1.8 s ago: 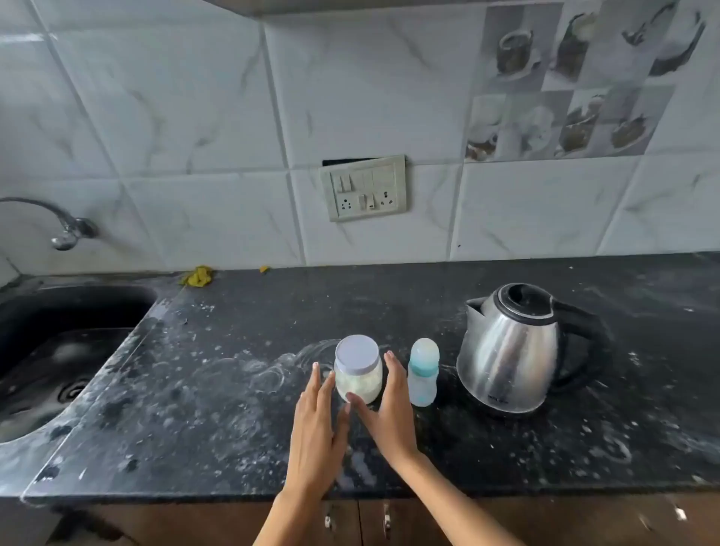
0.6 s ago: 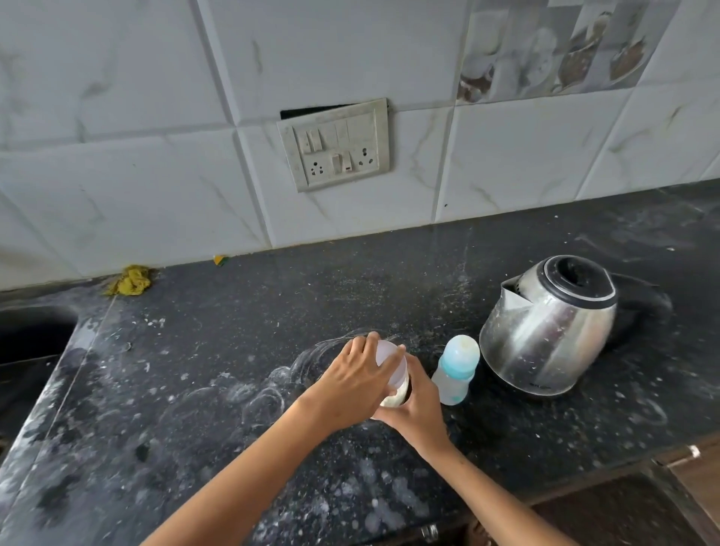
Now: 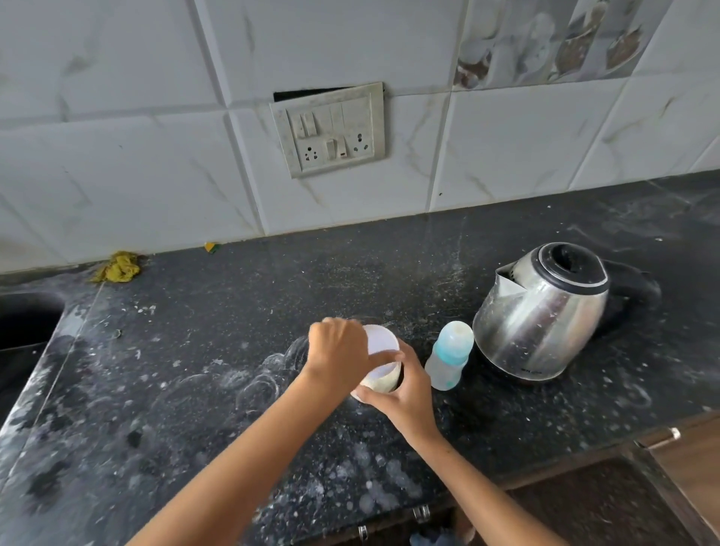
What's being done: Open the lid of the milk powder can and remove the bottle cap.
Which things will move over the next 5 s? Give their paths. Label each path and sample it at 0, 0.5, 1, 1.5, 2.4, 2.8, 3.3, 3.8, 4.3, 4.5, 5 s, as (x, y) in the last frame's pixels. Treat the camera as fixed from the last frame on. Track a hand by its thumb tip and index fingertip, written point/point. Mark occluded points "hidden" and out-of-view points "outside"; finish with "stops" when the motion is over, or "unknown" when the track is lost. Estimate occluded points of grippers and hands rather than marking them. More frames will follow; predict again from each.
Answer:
lavender jar lid: (379, 344) (385, 350) (387, 347) (350, 372) (378, 440) stops
clear milk powder jar: (380, 377) (382, 378) (382, 380) (378, 362) stops
translucent baby bottle: (443, 371) (443, 371) (443, 371) (443, 371) (443, 371) (460, 383) (461, 378) (464, 367) (459, 362) stops
bottle cap with blue ring: (453, 342) (453, 342) (453, 342) (453, 342) (453, 342) (466, 331) (462, 331) (444, 350) (437, 421) (436, 435) (430, 431)
left hand: (400, 353)/(348, 338) (381, 368)/(408, 323) (397, 360)/(390, 316) (378, 396)/(348, 346) (450, 394)/(449, 354) (461, 352)/(466, 304) (476, 350)/(475, 306) (452, 357)/(445, 329) (439, 443)/(448, 413) (443, 452)/(449, 419) (408, 395)/(368, 345)
right hand: (354, 388)/(379, 352) (351, 388)/(382, 339) (351, 389)/(382, 339) (365, 400)/(403, 339) (439, 386)/(462, 354) (458, 376)/(445, 352) (445, 386)/(444, 355) (425, 363)/(445, 351) (438, 387)/(466, 353) (463, 394)/(478, 370) (421, 341)/(424, 330)

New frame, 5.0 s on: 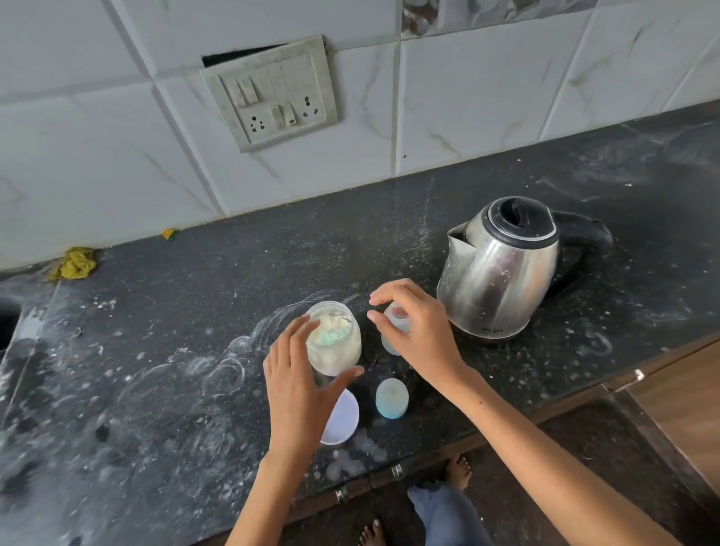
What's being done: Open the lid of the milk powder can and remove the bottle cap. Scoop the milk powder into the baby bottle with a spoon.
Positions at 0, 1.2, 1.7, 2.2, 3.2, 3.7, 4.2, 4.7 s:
translucent baby bottle: (394, 329) (394, 329) (394, 329) (394, 329) (394, 329) (411, 315) (423, 308) (428, 313)
small mint-green scoop: (333, 334) (337, 342) (358, 347) (361, 324) (354, 305) (435, 298) (441, 305) (436, 309)
left hand: (362, 366)/(318, 321) (366, 360)/(331, 313) (372, 354)/(334, 303) (366, 351)/(332, 300) (361, 350)/(311, 295) (428, 335)/(384, 292) (423, 333)/(404, 299) (434, 339)/(412, 299)
right hand: (372, 312)/(374, 301) (361, 335)/(353, 338) (361, 344)/(353, 338) (378, 324)/(370, 314) (378, 306)/(378, 296) (458, 305)/(457, 299) (462, 309)/(462, 304) (457, 318)/(448, 316)

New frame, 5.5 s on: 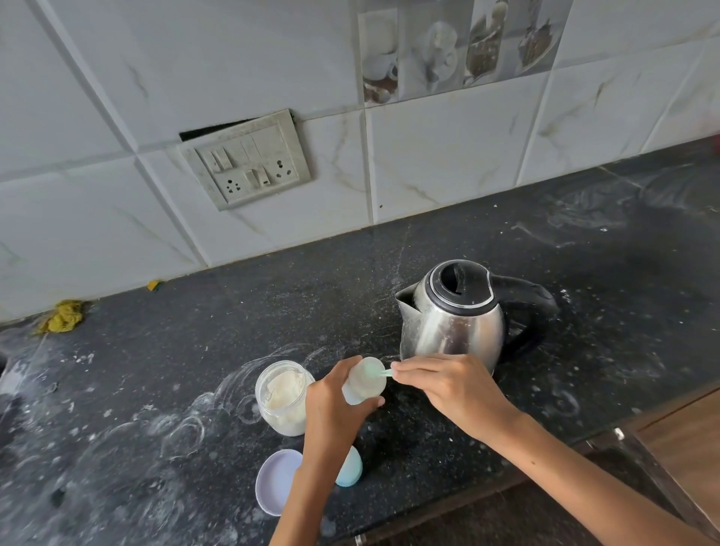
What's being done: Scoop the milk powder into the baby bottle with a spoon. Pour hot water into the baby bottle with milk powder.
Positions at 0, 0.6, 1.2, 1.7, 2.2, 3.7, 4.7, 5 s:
translucent baby bottle: (364, 381) (364, 384) (364, 385) (368, 391) (362, 399) (378, 390) (396, 345) (393, 344)
small mint-green scoop: (382, 371) (383, 366) (381, 375) (384, 361) (324, 351) (295, 409) stops
steel electric kettle: (456, 319) (456, 319) (456, 319) (456, 319) (456, 319) (456, 319) (472, 325) (479, 326)
left hand: (382, 401)/(361, 359) (383, 404)/(363, 363) (385, 403)/(362, 362) (392, 404)/(363, 374) (322, 424)/(313, 412) (395, 402)/(347, 382) (409, 362)/(379, 335) (406, 362)/(380, 334)
right hand: (417, 387)/(394, 377) (407, 367)/(398, 361) (413, 398)/(392, 385) (406, 367)/(400, 355) (344, 355)/(342, 351) (522, 308)/(526, 273) (506, 297)/(502, 261) (507, 297)/(498, 260)

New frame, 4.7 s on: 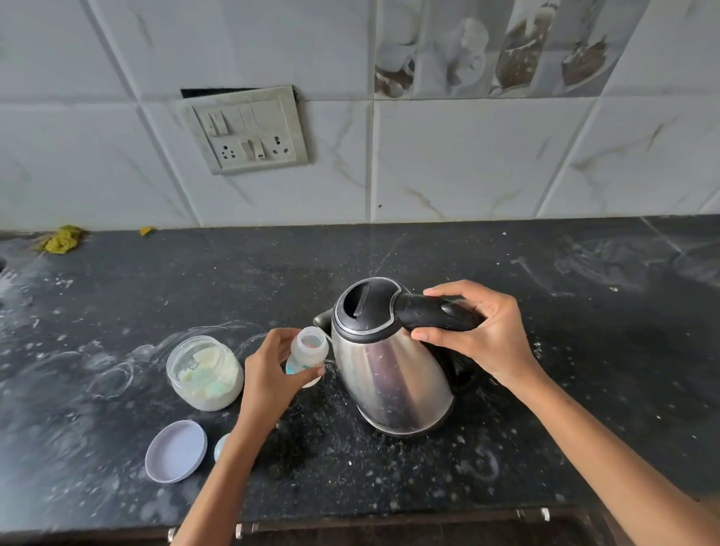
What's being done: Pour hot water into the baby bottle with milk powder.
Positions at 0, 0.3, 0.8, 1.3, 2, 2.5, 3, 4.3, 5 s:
translucent baby bottle: (307, 353) (304, 352) (295, 355) (293, 358) (288, 358) (281, 361) stops
steel electric kettle: (388, 356) (392, 359) (390, 362) (387, 362) (383, 361) (378, 362) (377, 361) stops
left hand: (325, 373)/(302, 338) (323, 372)/(303, 337) (315, 376)/(294, 341) (313, 377)/(293, 343) (308, 377)/(288, 343) (300, 381)/(279, 347) stops
right hand: (417, 338)/(427, 297) (413, 338)/(420, 295) (404, 341)/(409, 297) (394, 338)/(399, 297) (385, 337)/(389, 295) (375, 337)/(379, 294) (370, 334)/(374, 294) (355, 331)/(360, 291) (360, 332)/(364, 291)

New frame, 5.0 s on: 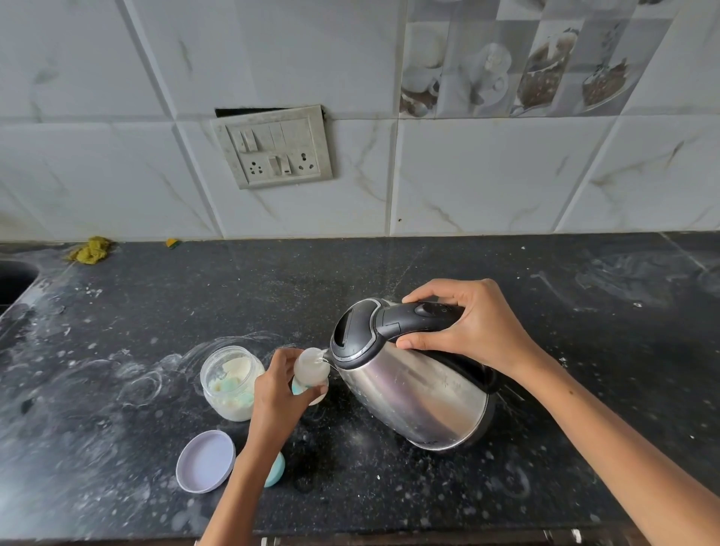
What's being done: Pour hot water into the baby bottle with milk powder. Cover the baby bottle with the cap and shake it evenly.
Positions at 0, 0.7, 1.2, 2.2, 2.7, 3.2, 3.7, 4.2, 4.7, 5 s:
translucent baby bottle: (311, 373) (339, 365) (336, 385) (193, 462) (272, 436) (291, 445) stops
bottle cap with blue ring: (274, 468) (274, 468) (274, 468) (247, 477) (323, 444) (323, 445) (273, 433) (268, 436) (275, 432) (274, 430)
steel electric kettle: (406, 374) (440, 373) (448, 370) (372, 389) stops
left hand: (328, 389)/(305, 358) (355, 382)/(331, 346) (351, 402)/(327, 366) (218, 480)/(183, 436) (297, 449)/(263, 418) (300, 462)/(291, 403) (309, 459)/(301, 411) stops
right hand: (400, 344)/(403, 304) (464, 350)/(478, 314) (474, 361)/(498, 339) (252, 490)/(254, 437) (327, 452)/(344, 410) (334, 447)/(353, 409) (294, 430)/(303, 388) (294, 449)/(279, 408) (275, 447)/(301, 405) (268, 428)/(315, 411)

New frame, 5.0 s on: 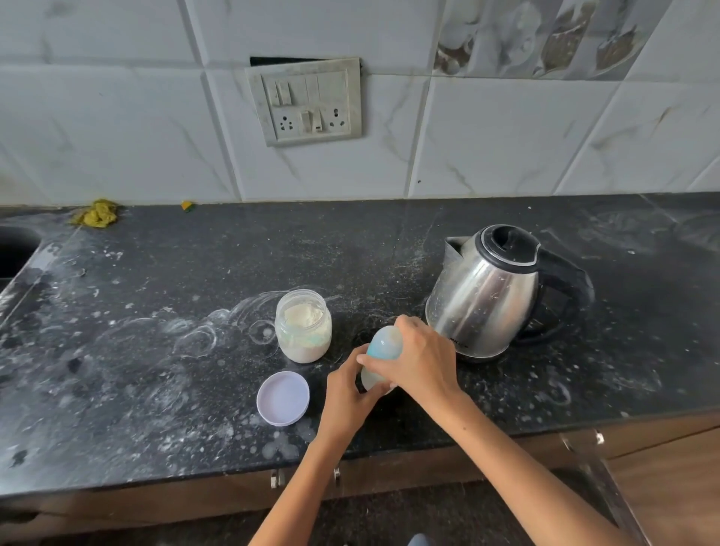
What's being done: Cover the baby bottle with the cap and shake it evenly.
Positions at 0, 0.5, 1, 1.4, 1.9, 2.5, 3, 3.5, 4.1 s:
translucent baby bottle: (376, 376) (395, 357) (395, 322) (396, 330) (401, 337) (394, 349) (392, 360) (371, 322) (400, 314)
bottle cap with blue ring: (385, 344) (410, 303) (424, 247) (419, 264) (420, 271) (406, 282) (400, 289) (360, 256) (369, 261)
left hand: (392, 383)/(378, 346) (412, 352)/(401, 319) (411, 319)/(408, 283) (416, 324)/(409, 283) (420, 327)/(413, 292) (407, 337)/(411, 304) (401, 341)/(410, 321) (377, 303)/(383, 287) (399, 276)/(384, 268)
right hand: (355, 356)/(397, 338) (411, 330)/(406, 282) (431, 273)/(413, 213) (401, 296)/(412, 242) (391, 296)/(401, 266) (412, 315)/(396, 266) (396, 318)/(381, 275) (380, 340)/(383, 286) (369, 319)/(393, 277)

